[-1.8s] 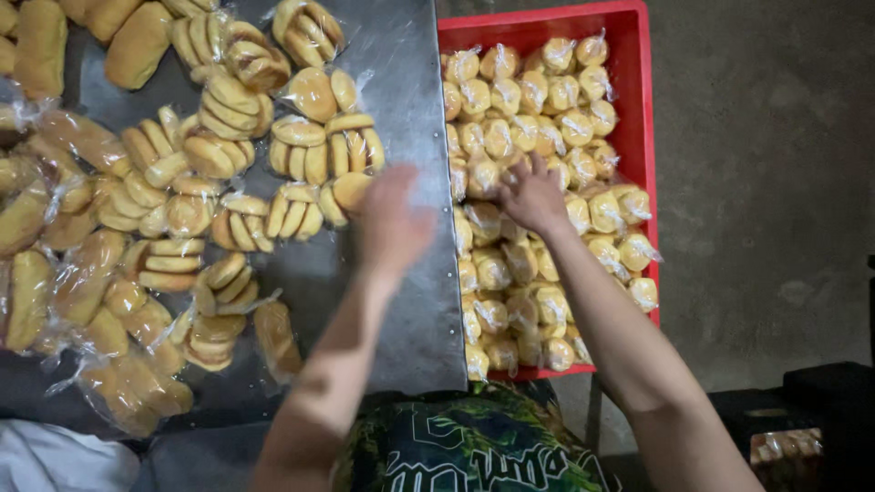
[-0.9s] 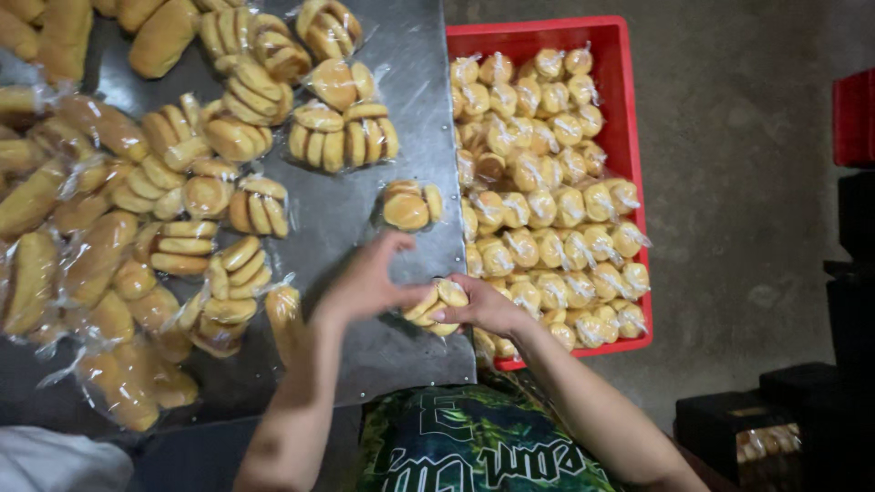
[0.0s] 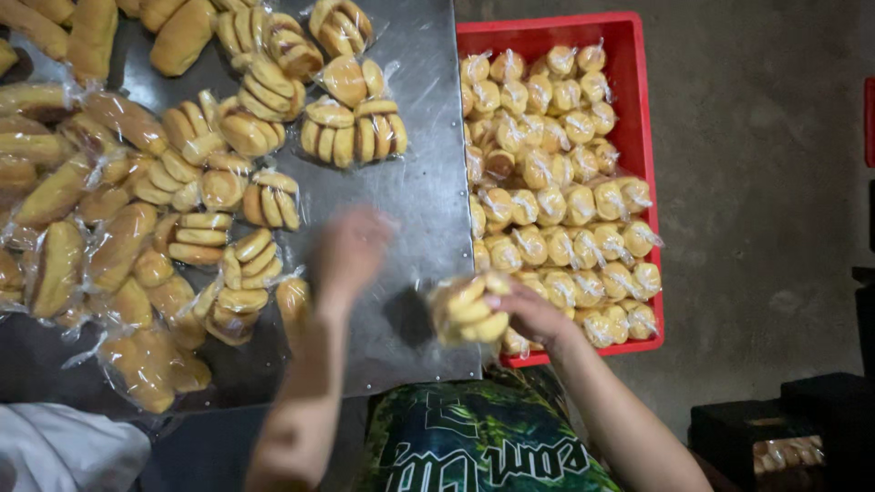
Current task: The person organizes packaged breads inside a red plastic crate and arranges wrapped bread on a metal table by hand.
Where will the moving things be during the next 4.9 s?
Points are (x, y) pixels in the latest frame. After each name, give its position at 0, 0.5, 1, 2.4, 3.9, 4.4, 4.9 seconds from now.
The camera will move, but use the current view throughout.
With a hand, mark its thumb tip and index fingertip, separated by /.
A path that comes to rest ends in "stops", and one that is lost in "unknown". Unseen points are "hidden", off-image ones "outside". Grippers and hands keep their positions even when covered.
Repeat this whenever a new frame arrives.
clear bag of round buns: (474, 306) (476, 347) (618, 150) (574, 160) hidden hidden hidden
clear bag of round buns: (458, 317) (462, 348) (611, 146) (565, 159) hidden hidden hidden
clear bag of round buns: (272, 200) (272, 219) (541, 118) (541, 144) hidden hidden hidden
clear bag of round buns: (328, 133) (328, 133) (328, 133) (328, 133) (680, 163) (626, 132) (621, 133)
left hand: (382, 231)/(380, 225) (287, 240)/(261, 202) (532, 127)/(519, 100) (548, 175)/(532, 139) (600, 145)/(572, 127) (594, 180)/(581, 145) (587, 176)/(575, 145)
right hand: (486, 305)/(469, 283) (487, 359)/(462, 337) (608, 168)/(629, 156) (556, 172)/(572, 148) (676, 181)/(685, 172) (621, 158)/(643, 132) (615, 163)/(629, 137)

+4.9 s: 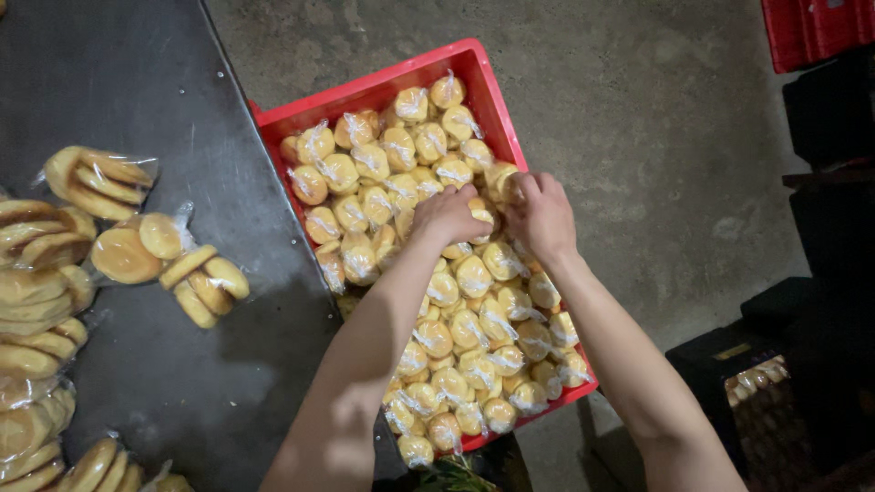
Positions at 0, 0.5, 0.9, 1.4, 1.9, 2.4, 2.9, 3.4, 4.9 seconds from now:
clear bag of round buns: (505, 186) (495, 193) (477, 159) hidden hidden hidden hidden hidden hidden
clear bag of round buns: (205, 284) (205, 284) (205, 284) (205, 284) (205, 284) (205, 284) (239, 377) outside (428, 281)
clear bag of round buns: (138, 247) (138, 247) (138, 247) (138, 247) (138, 247) (138, 247) (209, 271) (284, 410) (421, 250)
clear bag of round buns: (98, 180) (98, 180) (98, 180) (98, 180) (98, 180) (98, 180) (98, 180) (98, 180) (220, 267)
left hand: (487, 230)/(470, 191) (480, 224)/(464, 177) (428, 257)/(401, 214) (413, 264)/(418, 210) (416, 243)/(394, 218) (258, 179)/(254, 154) (258, 253)/(203, 207) (325, 362)/(288, 328) (253, 269)/(222, 220)
right hand: (512, 210)/(518, 182) (503, 211)/(505, 191) (461, 186)/(470, 164) (448, 238)/(438, 204) (449, 243)/(433, 201) (366, 266)/(356, 225) (265, 379)/(263, 313) (378, 476)/(373, 415) (468, 248)/(455, 225)

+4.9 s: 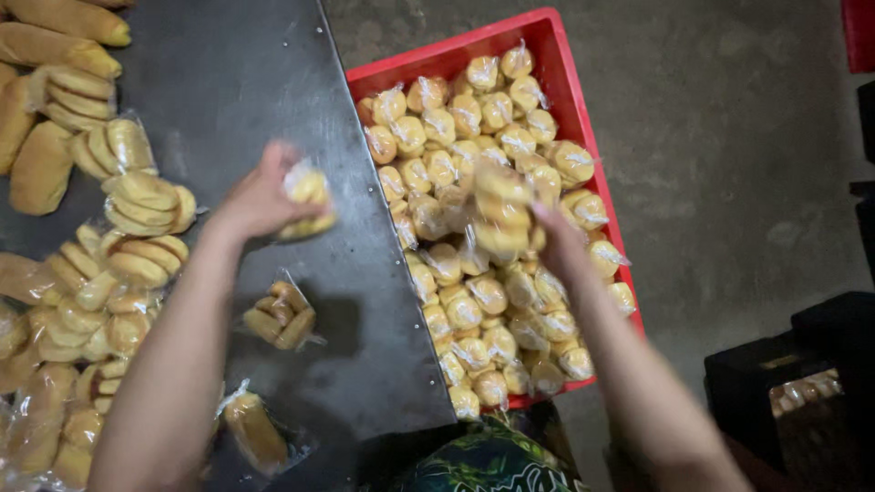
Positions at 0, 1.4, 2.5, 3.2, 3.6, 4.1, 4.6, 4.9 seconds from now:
clear bag of round buns: (503, 230) (476, 166) hidden hidden hidden hidden hidden hidden
clear bag of round buns: (502, 195) (476, 151) hidden hidden hidden hidden hidden hidden
clear bag of round buns: (308, 201) (438, 165) hidden hidden hidden hidden hidden hidden
clear bag of round buns: (148, 205) (148, 205) (420, 314) (465, 386) (465, 392) (485, 367) (567, 171) (558, 92)
clear bag of round buns: (145, 258) (145, 258) (168, 263) (447, 389) (472, 385) (497, 358) (577, 158) (575, 78)
clear bag of round buns: (133, 323) (133, 323) (133, 323) (133, 323) (161, 313) (183, 294) (395, 148) (469, 158)
left hand: (326, 216)/(299, 168) (428, 194)/(425, 150) (203, 233)/(147, 240) (419, 334)/(409, 326) (213, 308)/(180, 283) (210, 296)/(161, 280) (384, 148)/(361, 111) (503, 169)/(505, 152)
right hand: (534, 209)/(519, 190) (439, 172)/(460, 159) (427, 318)/(415, 285) (465, 382)/(438, 351) (489, 377)/(460, 354) (518, 352)/(487, 331) (577, 181)/(578, 153) (550, 113)/(574, 73)

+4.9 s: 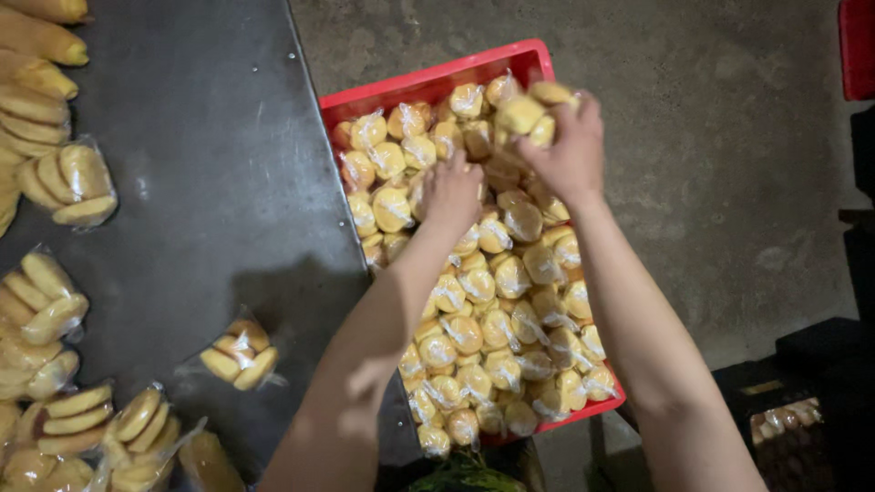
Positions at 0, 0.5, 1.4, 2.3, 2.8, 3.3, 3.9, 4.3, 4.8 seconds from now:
clear bag of round buns: (528, 120) (531, 161) hidden hidden hidden hidden hidden hidden hidden
clear bag of round buns: (541, 109) (542, 156) hidden hidden hidden hidden hidden hidden hidden
clear bag of round buns: (440, 180) (463, 175) hidden hidden hidden hidden hidden hidden hidden
clear bag of round buns: (71, 183) (71, 183) (82, 154) (619, 152) (573, 144) (555, 170) (524, 169) hidden hidden
clear bag of round buns: (30, 122) (30, 122) (30, 122) (30, 122) (30, 122) (30, 122) (30, 122) (30, 122) (53, 107)
left hand: (476, 192)/(479, 174) (497, 200)/(473, 140) (138, 138)/(24, 134) (530, 158)/(510, 137) (535, 204)/(518, 173) (531, 203)/(517, 164) (516, 197)/(507, 159) (432, 161)/(416, 124) (111, 132)/(20, 93)
right hand: (520, 140)/(545, 101) (512, 165)/(531, 134) (494, 174)/(523, 138) (650, 158)/(637, 138) (566, 165)/(588, 133) (551, 171)/(551, 152) (506, 167)/(513, 144) (495, 173)/(513, 143) (440, 213)/(453, 166)

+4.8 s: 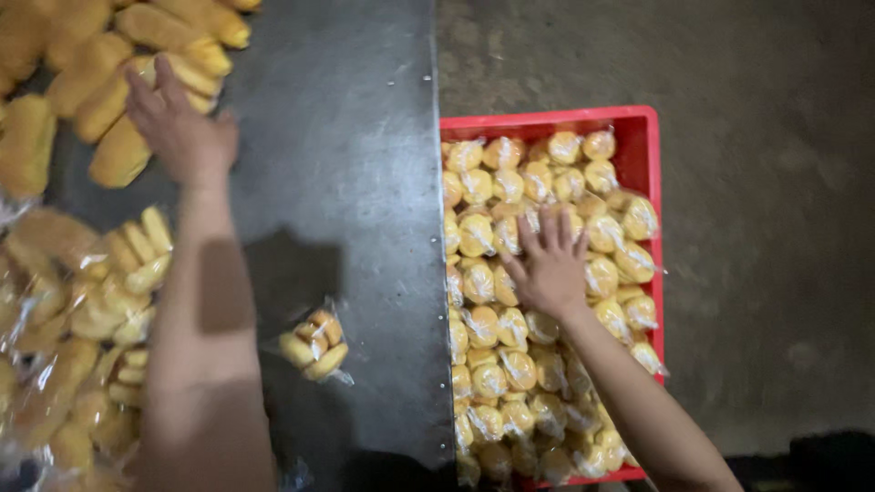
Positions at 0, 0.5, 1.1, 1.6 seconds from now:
clear bag of browned round buns: (316, 344) (316, 344) (320, 401) (389, 455)
clear bag of round buns: (185, 85) (373, 240) outside outside
left hand: (222, 114)/(157, 65) (367, 240)/(351, 199) (345, 372)/(301, 355) (408, 424)/(388, 385)
right hand: (510, 254)/(532, 212) (497, 307)/(522, 245) (456, 460)/(462, 410) outside/(438, 449)

